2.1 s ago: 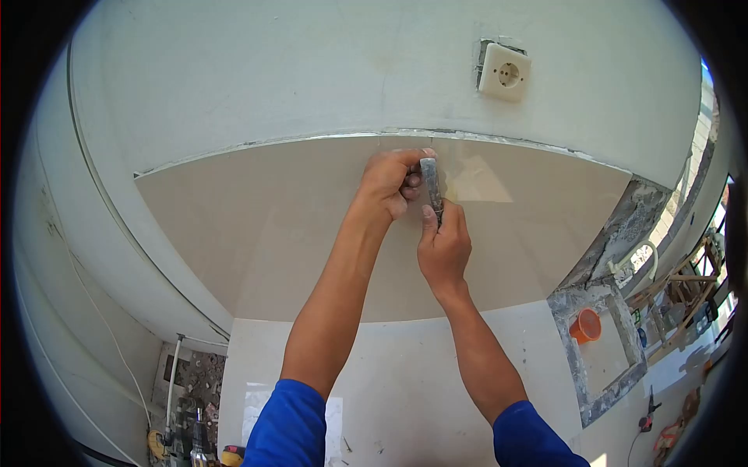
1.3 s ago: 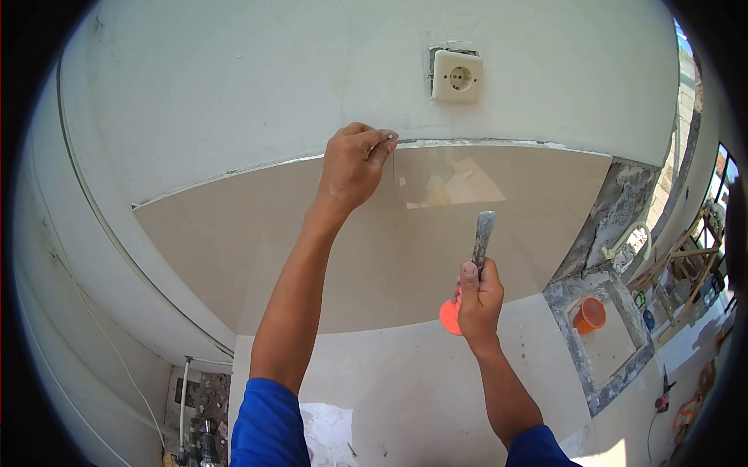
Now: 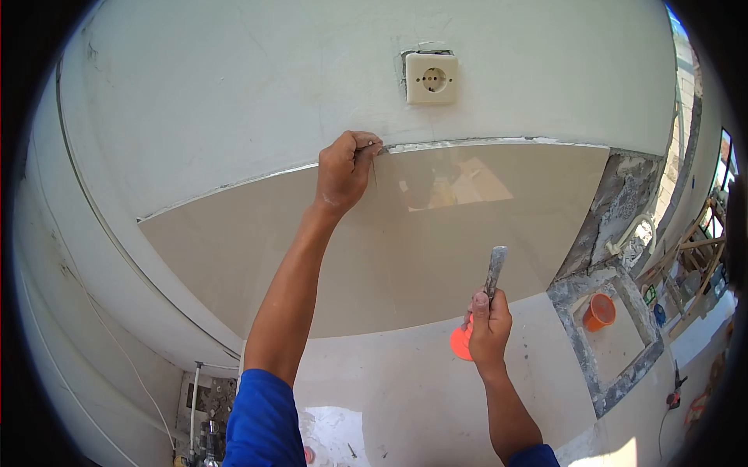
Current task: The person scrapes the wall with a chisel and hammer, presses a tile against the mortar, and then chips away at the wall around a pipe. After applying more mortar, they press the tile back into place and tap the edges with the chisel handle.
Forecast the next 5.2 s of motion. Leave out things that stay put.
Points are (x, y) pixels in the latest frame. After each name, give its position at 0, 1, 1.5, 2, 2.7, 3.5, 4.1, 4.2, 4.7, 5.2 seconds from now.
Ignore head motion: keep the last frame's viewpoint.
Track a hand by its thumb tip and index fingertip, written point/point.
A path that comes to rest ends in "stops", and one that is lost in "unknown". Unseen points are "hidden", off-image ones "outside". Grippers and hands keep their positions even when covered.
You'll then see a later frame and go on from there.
steel chisel with orange hand guard: hidden (480, 291) (475, 283) (424, 113) (420, 135) (416, 127) (417, 124) (416, 111) (426, 105) (468, 115)
thin metal nail: (374, 144) (367, 134) (367, 132) (370, 132) (369, 138) (369, 134) (369, 136) (368, 135) (370, 137) (407, 121)
left hand: (373, 145)/(372, 143) (366, 140)/(365, 132) (367, 135)/(365, 129) (370, 137)/(365, 129) (371, 139)/(345, 122) (370, 140)/(347, 124) (370, 141)/(342, 122) (371, 141)/(341, 122) (373, 142)/(345, 123) (406, 127)/(402, 117)

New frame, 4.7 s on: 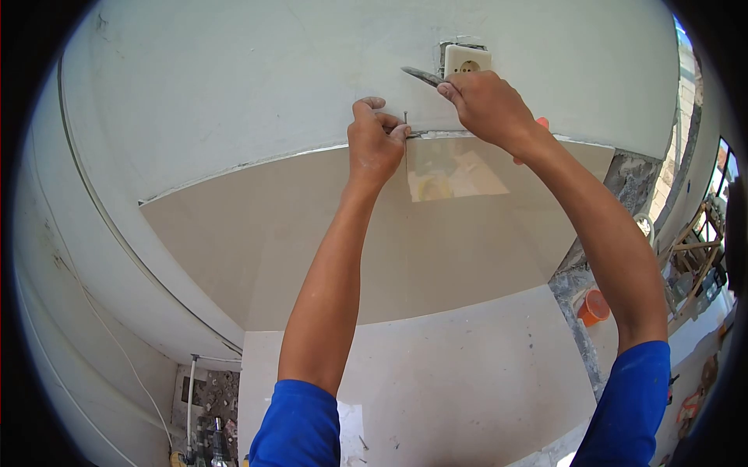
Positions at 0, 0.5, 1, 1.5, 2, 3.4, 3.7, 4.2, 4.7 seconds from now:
steel chisel with orange hand guard: (465, 95) (505, 108) (501, 113) (499, 125) (555, 124) (596, 131) (595, 121) stops
thin metal nail: (406, 121) (442, 109) (441, 117) (444, 120) (454, 115) (552, 123) stops
left hand: (408, 126)/(380, 105) (442, 114)/(437, 105) (443, 121)/(436, 113) (443, 121)/(438, 115) (458, 121)/(452, 113) (552, 126)/(547, 121) stops
right hand: (443, 93)/(458, 105) (491, 98)/(503, 117) (485, 102)/(495, 118) (489, 119)/(496, 127) (546, 116)/(549, 132) (588, 125)/(592, 139) (587, 116)/(591, 130) stops

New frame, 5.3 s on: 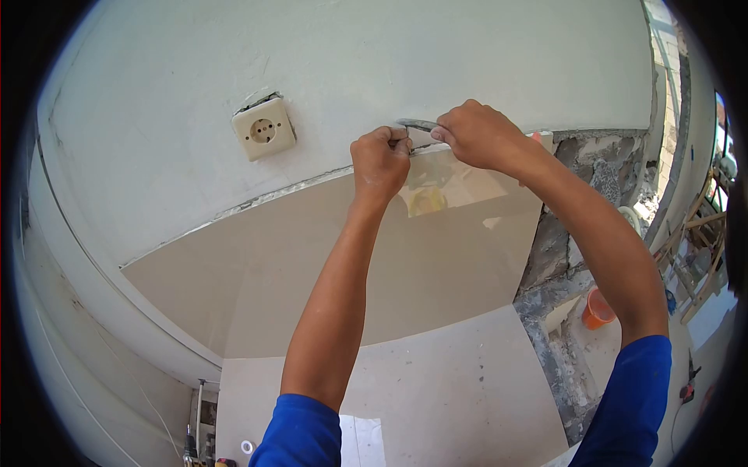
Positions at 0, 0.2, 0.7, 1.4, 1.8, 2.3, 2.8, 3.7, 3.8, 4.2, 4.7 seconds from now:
steel chisel with orange hand guard: (462, 133) (459, 124) (461, 133) (463, 125) (464, 127) (464, 136) (472, 127) (554, 333) (556, 339) (551, 353) (532, 370)
right hand: (439, 125)/(461, 136) (437, 120)/(461, 132) (438, 117)/(458, 129) (440, 121)/(459, 134) (443, 127)/(465, 140) (444, 134)/(462, 147) (459, 119)/(468, 138) (555, 319)/(546, 328) (557, 326)/(547, 334) (553, 342)/(544, 347) (527, 360)/(524, 367)

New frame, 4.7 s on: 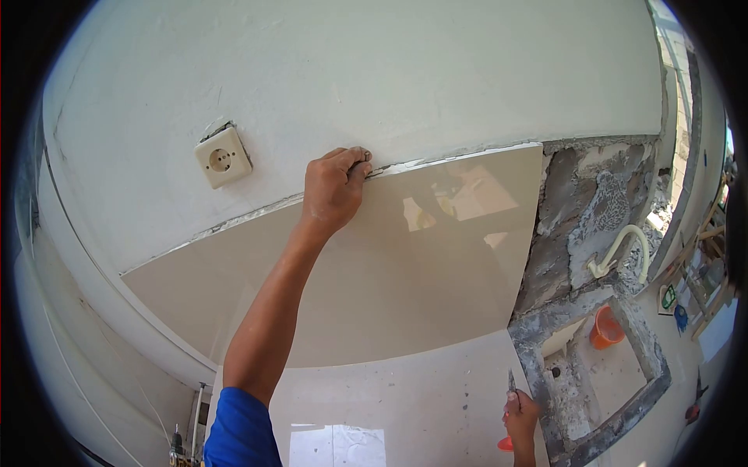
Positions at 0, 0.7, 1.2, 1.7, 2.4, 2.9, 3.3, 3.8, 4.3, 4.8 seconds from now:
steel chisel with orange hand guard: (513, 406) (486, 400) (459, 141) (439, 137) (444, 146) (445, 130) (448, 139) (448, 144) (448, 148) (450, 248)
thin metal nail: (366, 159) (396, 140) (391, 148) (391, 149) (392, 146) (394, 145) (394, 146) (396, 149) (397, 147) hidden
left hand: (365, 164)/(364, 157) (393, 143)/(390, 140) (388, 149)/(387, 147) (389, 149)/(388, 146) (390, 149)/(388, 147) (390, 149)/(388, 147) (391, 150)/(388, 148) (392, 151)/(389, 149) (392, 151)/(389, 148) (348, 178)/(350, 174)
right hand: (509, 396)/(505, 402) (479, 395)/(483, 397) (443, 135)/(464, 153) (418, 128)/(445, 146) (423, 124)/(449, 141) (423, 131)/(446, 141) (425, 136)/(449, 148) (427, 143)/(452, 155) (429, 142)/(452, 156) (423, 262)/(442, 254)

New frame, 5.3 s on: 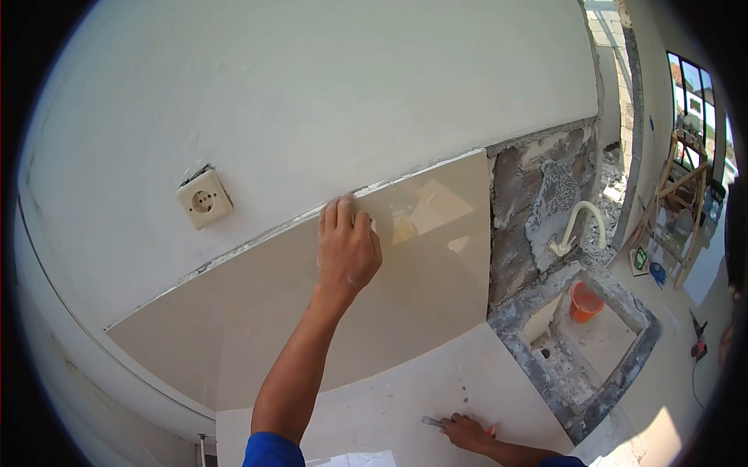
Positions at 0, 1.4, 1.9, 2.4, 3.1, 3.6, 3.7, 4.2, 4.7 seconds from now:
steel chisel with orange hand guard: (456, 428) (543, 232) (516, 186) (522, 195) (518, 183) (516, 184) (515, 186) (535, 223) (522, 298)
left hand: (363, 225)/(362, 220) (457, 185)/(441, 157) (438, 190)/(419, 165) (443, 192)/(424, 165) (443, 192)/(423, 166) (445, 191)/(420, 168) (444, 191)/(418, 169) (433, 189)/(410, 171) (420, 176)/(393, 171)
right hand: (443, 430)/(446, 423) (540, 235)/(539, 236) (514, 192)/(518, 190) (516, 196)/(523, 196) (506, 185)/(515, 182) (504, 186)/(510, 185) (504, 186)/(510, 186) (530, 227)/(538, 226) (517, 302)/(522, 297)

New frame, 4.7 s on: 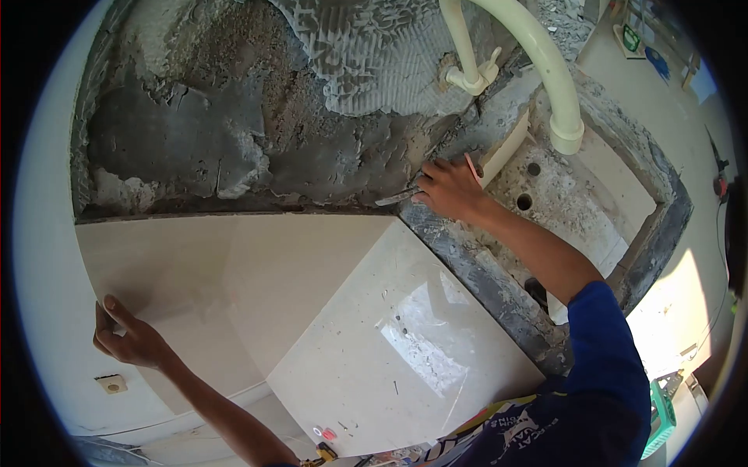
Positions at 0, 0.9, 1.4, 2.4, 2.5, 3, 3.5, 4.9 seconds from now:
steel chisel with orange hand guard: (427, 189) (431, 184) (428, 183) (426, 193) (426, 193) (441, 192) (343, 177) (341, 172)
left hand: (107, 295)/(102, 303) (104, 306)/(100, 307) (103, 310)/(106, 307) (106, 300)/(115, 300) (106, 299)/(111, 299) (104, 301)/(102, 303) (104, 304)/(105, 306) (111, 293)/(102, 302)
right hand: (419, 201)/(428, 187) (425, 197)/(428, 188) (420, 196)/(422, 185) (416, 208)/(424, 200) (416, 208)/(423, 199) (432, 205)/(439, 192) (342, 192)/(347, 171) (335, 191)/(344, 168)

